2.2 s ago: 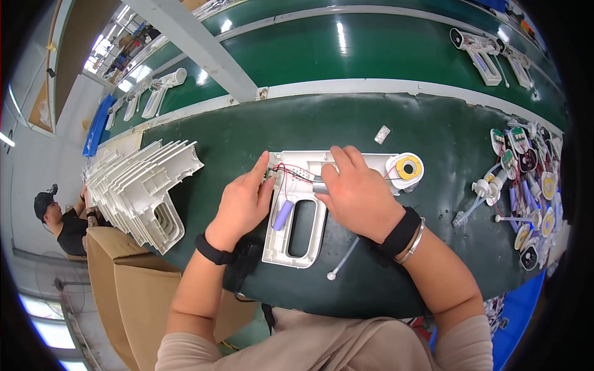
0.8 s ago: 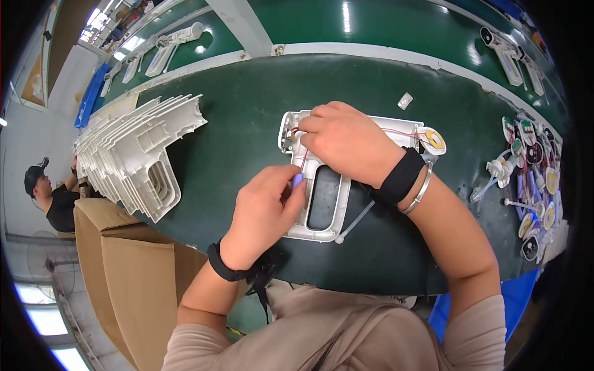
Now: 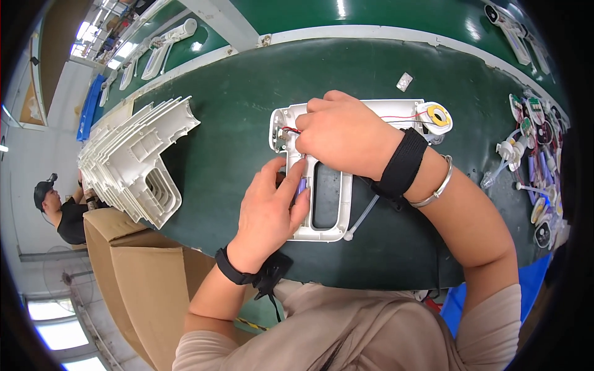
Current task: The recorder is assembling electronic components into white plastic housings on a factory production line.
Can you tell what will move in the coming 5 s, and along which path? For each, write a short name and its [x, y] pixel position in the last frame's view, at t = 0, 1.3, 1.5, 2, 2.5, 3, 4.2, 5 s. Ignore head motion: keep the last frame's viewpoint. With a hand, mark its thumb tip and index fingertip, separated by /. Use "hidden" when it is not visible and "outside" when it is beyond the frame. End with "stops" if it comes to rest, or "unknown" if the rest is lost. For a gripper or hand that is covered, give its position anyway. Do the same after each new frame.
white plastic gun-shaped housing half: [329, 158] [329, 158] [329, 158] [329, 158] [329, 158] [352, 165] [346, 175] [346, 162]
wired motor, battery and nozzle assembly: [320, 134] [357, 159] [358, 157] [347, 155] [347, 165] [357, 153] [348, 155] [380, 142]
left hand: [300, 193]/[301, 166] [430, 170]/[423, 158] [429, 168]/[424, 147] [411, 153]/[410, 144] [407, 171]/[408, 148] [341, 184]/[331, 131] [333, 171]/[332, 145] [406, 163]/[392, 147]
right hand: [318, 148]/[318, 148] [446, 122]/[453, 117] [444, 120]/[451, 115] [432, 146]/[443, 133] [418, 151]/[429, 120] [431, 119]/[439, 122] [399, 181]/[406, 154] [435, 151]/[428, 135]

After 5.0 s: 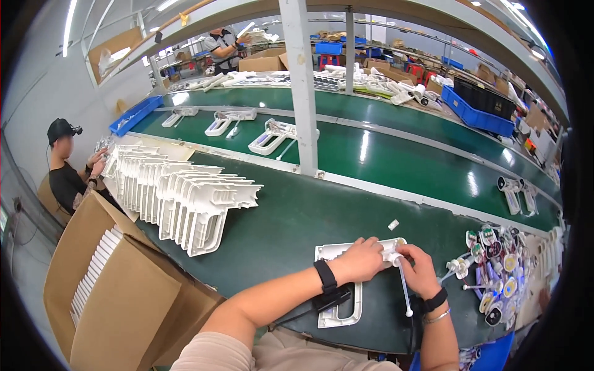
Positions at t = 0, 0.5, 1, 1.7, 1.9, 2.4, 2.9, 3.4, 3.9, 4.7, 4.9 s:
white plastic gun-shaped housing half: [345, 264] [342, 272] [343, 276] [352, 281] [352, 275] [350, 276] [347, 276] [343, 278] [377, 171] [409, 152] [409, 152]
wired motor, battery and nozzle assembly: [371, 254] [367, 269] [366, 271] [373, 272] [370, 268] [352, 258] [354, 260] [349, 264] [382, 164] [413, 147] [413, 147]
left hand: [384, 270]/[377, 260] [385, 277]/[380, 269] [369, 272]/[373, 269] [374, 273]/[377, 272] [375, 271]/[379, 269] [340, 272]/[339, 256] [338, 270]/[338, 262] [335, 324]/[332, 292] [383, 194]/[373, 170] [298, 188]/[290, 165] [251, 195]/[248, 172]
right hand: [403, 260]/[400, 251] [406, 270]/[404, 261] [401, 275]/[395, 266] [397, 289]/[393, 276] [395, 286]/[390, 274] [364, 268]/[362, 255] [364, 267]/[367, 253] [373, 284]/[374, 277] [382, 290]/[382, 280] [369, 296]/[371, 291] [367, 290]/[369, 288]

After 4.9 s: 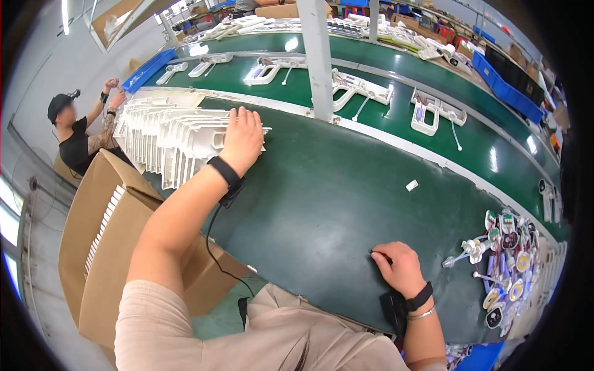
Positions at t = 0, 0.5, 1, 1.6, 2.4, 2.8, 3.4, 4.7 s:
white plastic gun-shaped housing half: [223, 147] [318, 178] [350, 218] stops
wired motor, battery and nozzle assembly: hidden hidden [510, 269] [520, 254] [481, 260] [451, 261] [407, 280] [401, 272]
left hand: [257, 141]/[253, 116] [341, 170]/[348, 169] [427, 197]/[434, 188] [527, 230]/[525, 215] [504, 181]/[493, 178] [510, 215]/[512, 185] [407, 189]/[413, 189] [412, 210]/[418, 202]
right hand: [373, 258]/[375, 255] [377, 291]/[379, 286] [505, 251]/[506, 250] [525, 233]/[529, 228] [450, 278]/[457, 260] [400, 266]/[416, 220] [377, 291]/[388, 277] [376, 275]/[381, 259]

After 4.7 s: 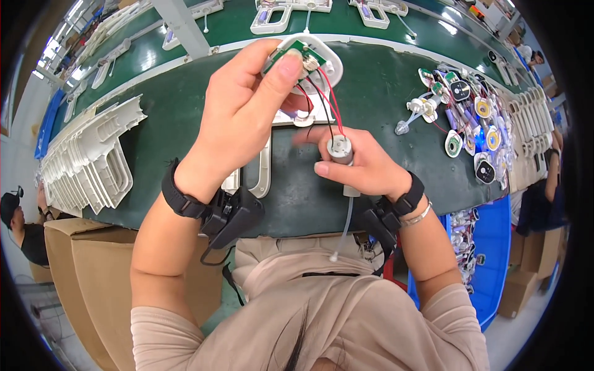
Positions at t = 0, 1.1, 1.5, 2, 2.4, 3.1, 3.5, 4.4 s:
white plastic gun-shaped housing half: [265, 134] [265, 134] [254, 135] [252, 135] [251, 135] [245, 127] stops
wired motor, battery and nozzle assembly: [341, 151] [258, 125] [266, 115] [264, 116] [267, 112] [272, 111] [266, 118] [260, 130]
left hand: [294, 61]/[307, 58] [207, 132]/[199, 118] [217, 123]/[212, 107] [219, 127]/[209, 105] [219, 130]/[208, 105] [225, 136]/[225, 126] [234, 159]/[231, 139] [240, 188]/[235, 171]
right hand: [318, 172]/[314, 152] [275, 130]/[258, 113] [270, 123]/[268, 106] [268, 124]/[266, 104] [262, 132]/[254, 121] [242, 151]/[236, 138] [251, 126]/[240, 125] [251, 144]/[247, 143]

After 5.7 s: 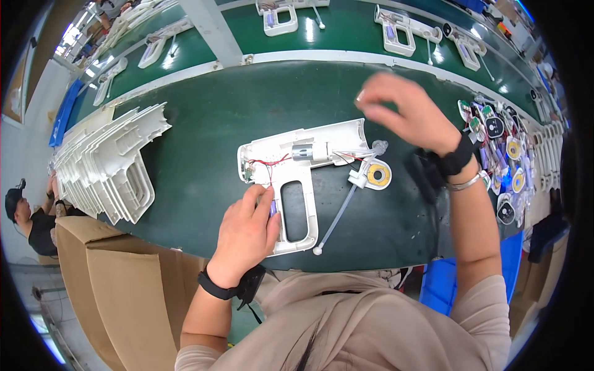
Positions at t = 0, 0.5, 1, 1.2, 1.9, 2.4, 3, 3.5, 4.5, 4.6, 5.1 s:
white plastic gun-shaped housing half: [290, 172] [291, 174] [291, 174] [291, 174] [302, 170] [304, 166] [301, 168] [303, 173] [294, 183] [292, 184] [298, 182]
left hand: [272, 218]/[269, 193] [360, 167]/[362, 146] [352, 173]/[358, 161] [352, 162]/[356, 149] [297, 183]/[282, 132] [297, 190]/[283, 132] [298, 193]/[283, 134] [297, 192]/[284, 139] [328, 157]/[318, 155] [325, 157]/[317, 156] [322, 154]/[317, 154]
right hand: [364, 124]/[358, 111] [382, 162]/[379, 144] [375, 180]/[378, 138] [368, 168]/[374, 128] [368, 126]/[380, 129] [373, 124]/[384, 123] [370, 128]/[379, 128] [361, 140]/[377, 131] [368, 151]/[356, 140] [367, 151]/[355, 143] [354, 166]/[347, 158]

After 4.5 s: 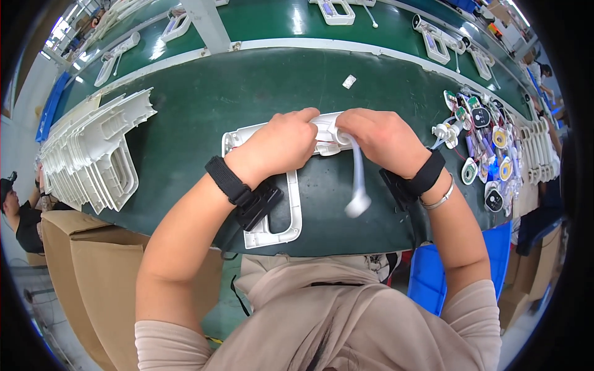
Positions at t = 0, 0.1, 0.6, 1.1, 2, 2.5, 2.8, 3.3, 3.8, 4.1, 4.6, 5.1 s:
white plastic gun-shaped housing half: [278, 167] [277, 167] [282, 166] [276, 167] [288, 172] [281, 163] [283, 162] [286, 163] [287, 160] [290, 160] [288, 161] [281, 165]
left hand: [312, 141]/[303, 139] [310, 141]/[301, 140] [306, 138]/[301, 139] [297, 146]/[296, 143] [313, 141]/[313, 134] [263, 163]/[258, 139] [274, 169]/[265, 153] [266, 163]/[263, 152] [292, 157]/[302, 118] [291, 157]/[307, 114] [304, 155]/[315, 115] [294, 146]/[304, 123]
right hand: [353, 133]/[341, 122] [352, 134]/[340, 125] [338, 149]/[332, 141] [327, 161]/[316, 154] [352, 160]/[334, 149] [306, 143]/[296, 127] [304, 133]/[299, 118] [307, 139]/[307, 128] [323, 158]/[320, 149] [330, 160]/[321, 154] [335, 164]/[326, 155] [329, 164]/[320, 156]

